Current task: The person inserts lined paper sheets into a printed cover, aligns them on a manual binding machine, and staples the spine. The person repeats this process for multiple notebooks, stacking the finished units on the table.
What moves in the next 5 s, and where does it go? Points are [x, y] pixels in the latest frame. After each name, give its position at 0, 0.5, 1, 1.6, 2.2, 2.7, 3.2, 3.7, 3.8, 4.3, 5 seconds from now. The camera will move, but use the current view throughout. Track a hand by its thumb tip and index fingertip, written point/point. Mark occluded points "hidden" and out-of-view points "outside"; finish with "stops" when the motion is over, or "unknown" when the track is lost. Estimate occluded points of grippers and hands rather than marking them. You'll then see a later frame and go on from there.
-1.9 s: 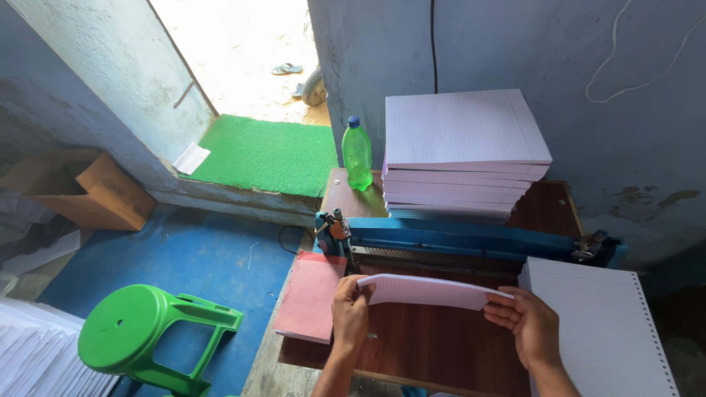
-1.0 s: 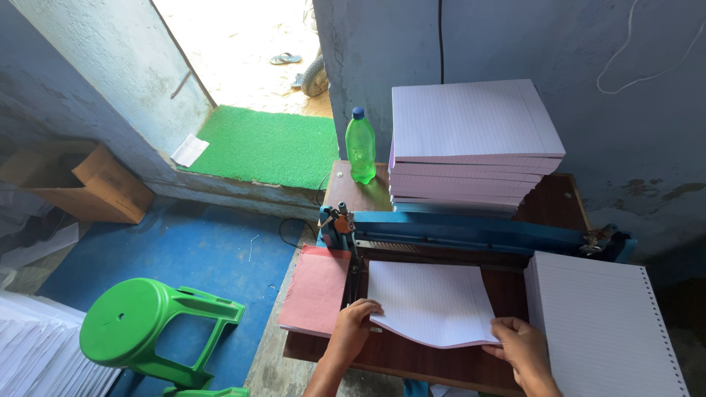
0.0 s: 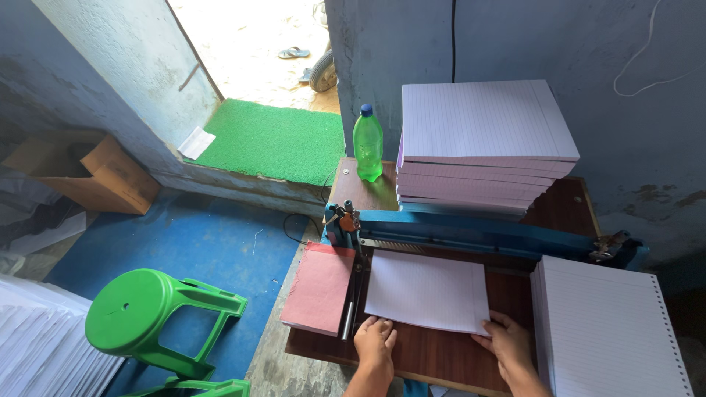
left hand: [384, 322]/[376, 317] [381, 314]/[383, 314] [382, 312]/[386, 312] [385, 319]/[389, 318] [423, 327]/[423, 331] [404, 315]/[410, 319] stops
right hand: [485, 321]/[485, 316] [472, 318]/[482, 311] [462, 331]/[479, 311] stops

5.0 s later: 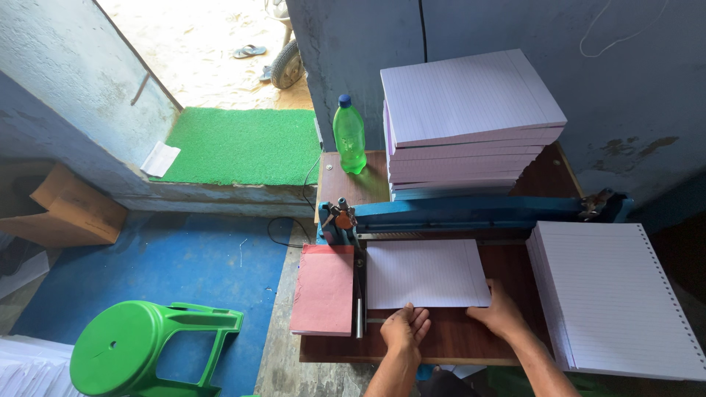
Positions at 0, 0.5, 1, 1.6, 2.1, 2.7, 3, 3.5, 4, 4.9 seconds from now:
bundle of lined paper sheets: [426, 273] [427, 273] [423, 273] [420, 287] [423, 283] [440, 264] [470, 236] [497, 250] [575, 296] [588, 300]
left hand: [407, 305]/[413, 307] [409, 303]/[415, 306] [405, 305]/[411, 307] [398, 324]/[405, 328] [425, 325]/[424, 300] [427, 274]/[432, 268] [435, 249]/[438, 239] [460, 245]/[462, 243] [539, 281]/[534, 282] [560, 292]/[544, 284]
right hand: [467, 310]/[483, 283] [468, 310]/[484, 282] [464, 296]/[482, 283] [479, 311]/[473, 316] [482, 302]/[476, 307] [502, 261]/[484, 266] [494, 259]/[486, 247] [554, 259]/[544, 250] [626, 293]/[630, 291] [635, 302]/[645, 303]

